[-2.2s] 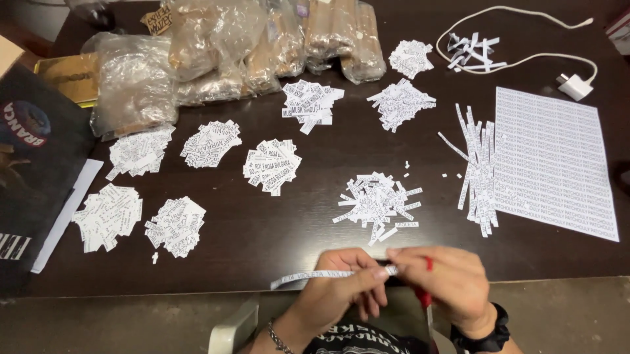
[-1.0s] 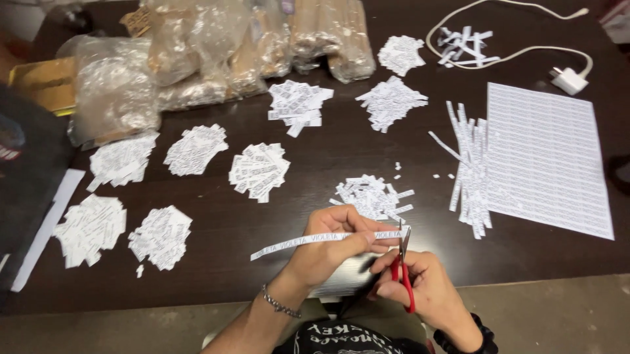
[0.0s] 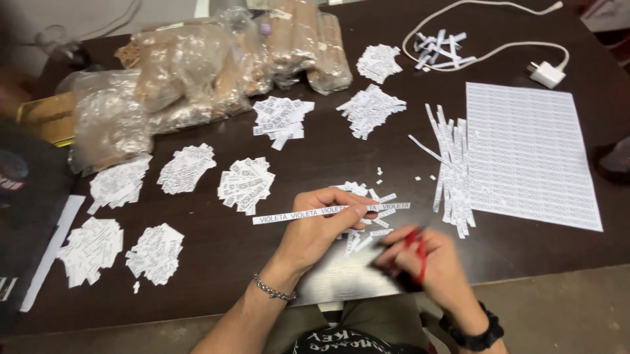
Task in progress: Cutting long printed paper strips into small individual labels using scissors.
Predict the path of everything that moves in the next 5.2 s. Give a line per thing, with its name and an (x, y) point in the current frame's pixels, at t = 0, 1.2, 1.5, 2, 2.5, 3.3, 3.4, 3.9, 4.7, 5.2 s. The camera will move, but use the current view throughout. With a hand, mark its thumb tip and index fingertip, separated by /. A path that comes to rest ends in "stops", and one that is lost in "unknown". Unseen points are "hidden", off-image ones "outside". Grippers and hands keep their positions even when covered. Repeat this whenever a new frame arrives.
red-handled scissors: (417, 248) (383, 240) (348, 253) (383, 231) (386, 230) (348, 252) (352, 249) (387, 231) (353, 251) (366, 243)
long printed paper strip: (331, 209) (289, 219) (305, 222) (310, 232) (314, 233) (315, 226) (306, 228) (324, 238) (337, 218) (323, 219)
left hand: (364, 208)/(370, 212) (315, 214)/(322, 213) (332, 220)/(334, 225) (337, 231)/(337, 236) (329, 234)/(334, 239) (333, 223)/(336, 234) (332, 223)/(341, 222) (343, 240)/(342, 244) (333, 219)/(339, 220) (328, 221)/(333, 216)
right hand: (391, 251)/(384, 244) (355, 237)/(345, 243) (323, 273)/(323, 264) (341, 234)/(343, 239) (350, 236)/(356, 224) (326, 267)/(327, 269) (331, 266)/(330, 268) (353, 236)/(353, 239) (327, 269)/(329, 263) (342, 253)/(340, 252)

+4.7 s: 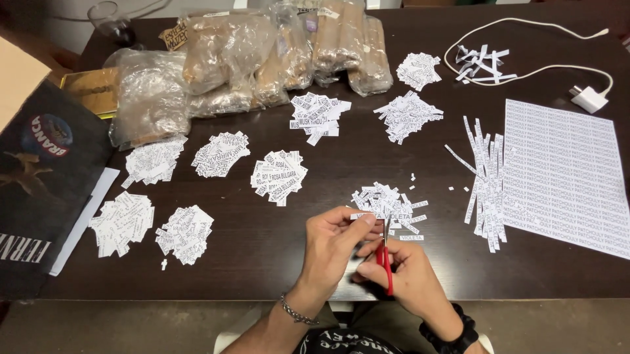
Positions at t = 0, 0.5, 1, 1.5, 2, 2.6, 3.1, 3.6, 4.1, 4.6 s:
red-handled scissors: (385, 252) (397, 245) (407, 255) (414, 259) (478, 251) (532, 308) (539, 312) (489, 279) (432, 281) (426, 249)
long printed paper strip: (376, 216) (361, 216) (364, 213) (407, 222) (479, 218) hidden hidden hidden hidden hidden
long printed paper strip: hidden hidden hidden hidden hidden (487, 167) (499, 181) (481, 277) (361, 292) (323, 250)
left hand: (372, 217)/(377, 219) (366, 218)/(372, 214) (364, 220)/(372, 215) (406, 220)/(406, 230) (474, 218)/(476, 223) (467, 172)/(474, 178) (467, 158)/(466, 166) (433, 267)/(437, 271) (339, 293)/(342, 293) (310, 311)/(314, 235)
right hand: (358, 266)/(359, 260) (372, 253)/(369, 251) (381, 273)/(381, 266) (387, 280)/(393, 272) (450, 256)/(452, 260) (509, 325)/(493, 309) (509, 318)/(503, 318) (442, 277)/(456, 250) (388, 289)/(398, 266) (377, 252)/(394, 226)

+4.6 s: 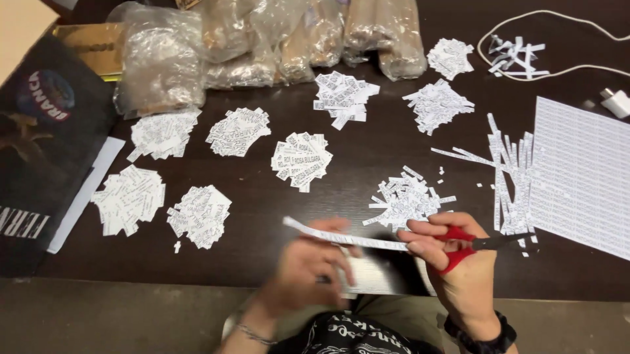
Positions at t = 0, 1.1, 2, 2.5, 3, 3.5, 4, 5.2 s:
red-handled scissors: (467, 246) (422, 249) (471, 234) (407, 250) (451, 232) (425, 240) (403, 239) (463, 223)
long printed paper strip: (352, 240) (362, 212) (359, 222) (368, 216) (366, 221) (362, 201) (365, 205) (373, 207)
left hand: (346, 304)/(346, 224) (396, 212)/(406, 225) (396, 227)/(402, 223) (400, 218)/(404, 222) (406, 226)/(414, 222) (388, 201)/(390, 198) (405, 207)/(407, 220) (382, 205)/(389, 208)
right hand: (412, 245)/(431, 220) (394, 268)/(394, 256) (430, 230)/(434, 218) (381, 267)/(381, 262) (410, 233)/(411, 233) (404, 254)/(387, 245) (381, 249)/(379, 257) (422, 222)/(428, 213)

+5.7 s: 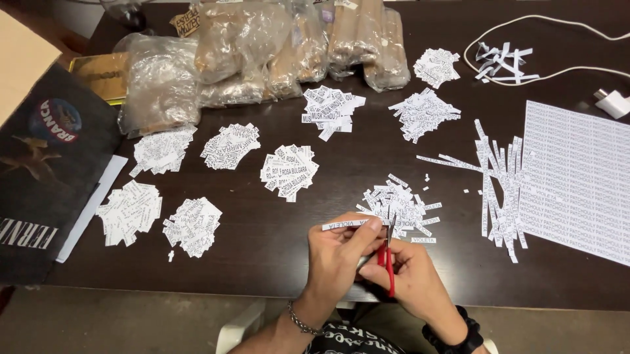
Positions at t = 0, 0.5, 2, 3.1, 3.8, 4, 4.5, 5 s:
red-handled scissors: (386, 252) (387, 249) (385, 258) (400, 267) (417, 256) (418, 253) (460, 251) (584, 281)
long printed paper strip: (358, 223) (347, 225) (374, 225) (382, 230) (408, 224) (409, 221) hidden hidden
left hand: (378, 221)/(383, 225) (374, 222)/(379, 231) (372, 226)/(377, 228) (376, 232)/(376, 241) (401, 228)/(404, 235) (401, 225)/(406, 232) (409, 211)/(406, 218) (420, 217)/(413, 219)
right hand: (359, 268)/(359, 264) (361, 260)/(360, 262) (357, 274)/(356, 266) (380, 297)/(384, 286) (397, 288)/(402, 273) (396, 282)/(403, 270) (432, 277)/(425, 248) (575, 289)/(528, 266)

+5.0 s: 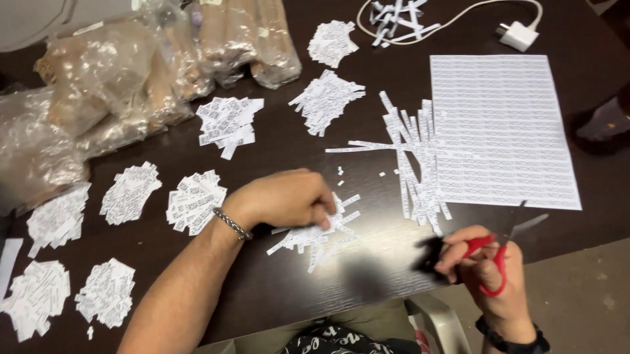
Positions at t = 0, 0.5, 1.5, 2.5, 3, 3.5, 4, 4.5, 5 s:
red-handled scissors: (496, 250) (502, 252) (418, 265) (494, 267) (500, 272) stops
long printed paper strip: (368, 148) (378, 154) (410, 254) (471, 255) (481, 260) (478, 261) (477, 260) (476, 260) (471, 261)
pile of small VIOLETA labels: (313, 228) (313, 228) (313, 228) (316, 225) (307, 246) (308, 249) (308, 247) (308, 244) (291, 238)
left hand: (330, 223)/(325, 226) (321, 147)/(332, 157) (319, 286)/(302, 296) (336, 225)/(328, 169) (329, 242)/(321, 179) (369, 222)/(364, 166) (381, 240)/(374, 169) (387, 246)/(386, 177) (275, 278)/(263, 240)
right hand: (484, 265)/(449, 243) (486, 267)/(449, 246) (366, 279)/(365, 263) (438, 256)/(450, 255) (447, 260)/(458, 258) (444, 262)/(455, 260) (441, 260)/(453, 259) (437, 261)/(452, 261) (443, 260)/(456, 260)

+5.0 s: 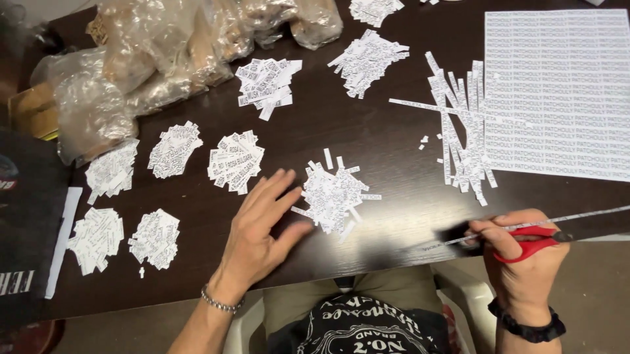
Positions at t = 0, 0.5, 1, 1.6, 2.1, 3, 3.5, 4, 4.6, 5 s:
red-handled scissors: (546, 239) (516, 240) (394, 247) (389, 232) (373, 225) (408, 237) (453, 217) (390, 228) (378, 203) (342, 225)
long printed paper strip: (514, 227) (491, 227) (367, 242) (314, 247) (283, 243) (334, 200) (360, 186) (348, 195) (294, 222) (255, 214)
left hand: (311, 228)/(301, 190) (372, 235)/(354, 180) (337, 274)/(332, 260) (270, 269)/(279, 274) (291, 244)/(303, 254) (350, 198)/(354, 204) (384, 184)/(388, 195) (369, 196)/(378, 201) (318, 222)/(327, 220) (270, 210)/(285, 204)
right hand: (483, 223)/(498, 223) (453, 225)/(472, 225) (344, 244)/(350, 241) (344, 230)/(353, 227) (327, 231)/(337, 227) (377, 255)/(385, 264) (426, 229)/(403, 235) (360, 249)/(364, 241) (337, 213)/(338, 215) (316, 250)/(312, 244)

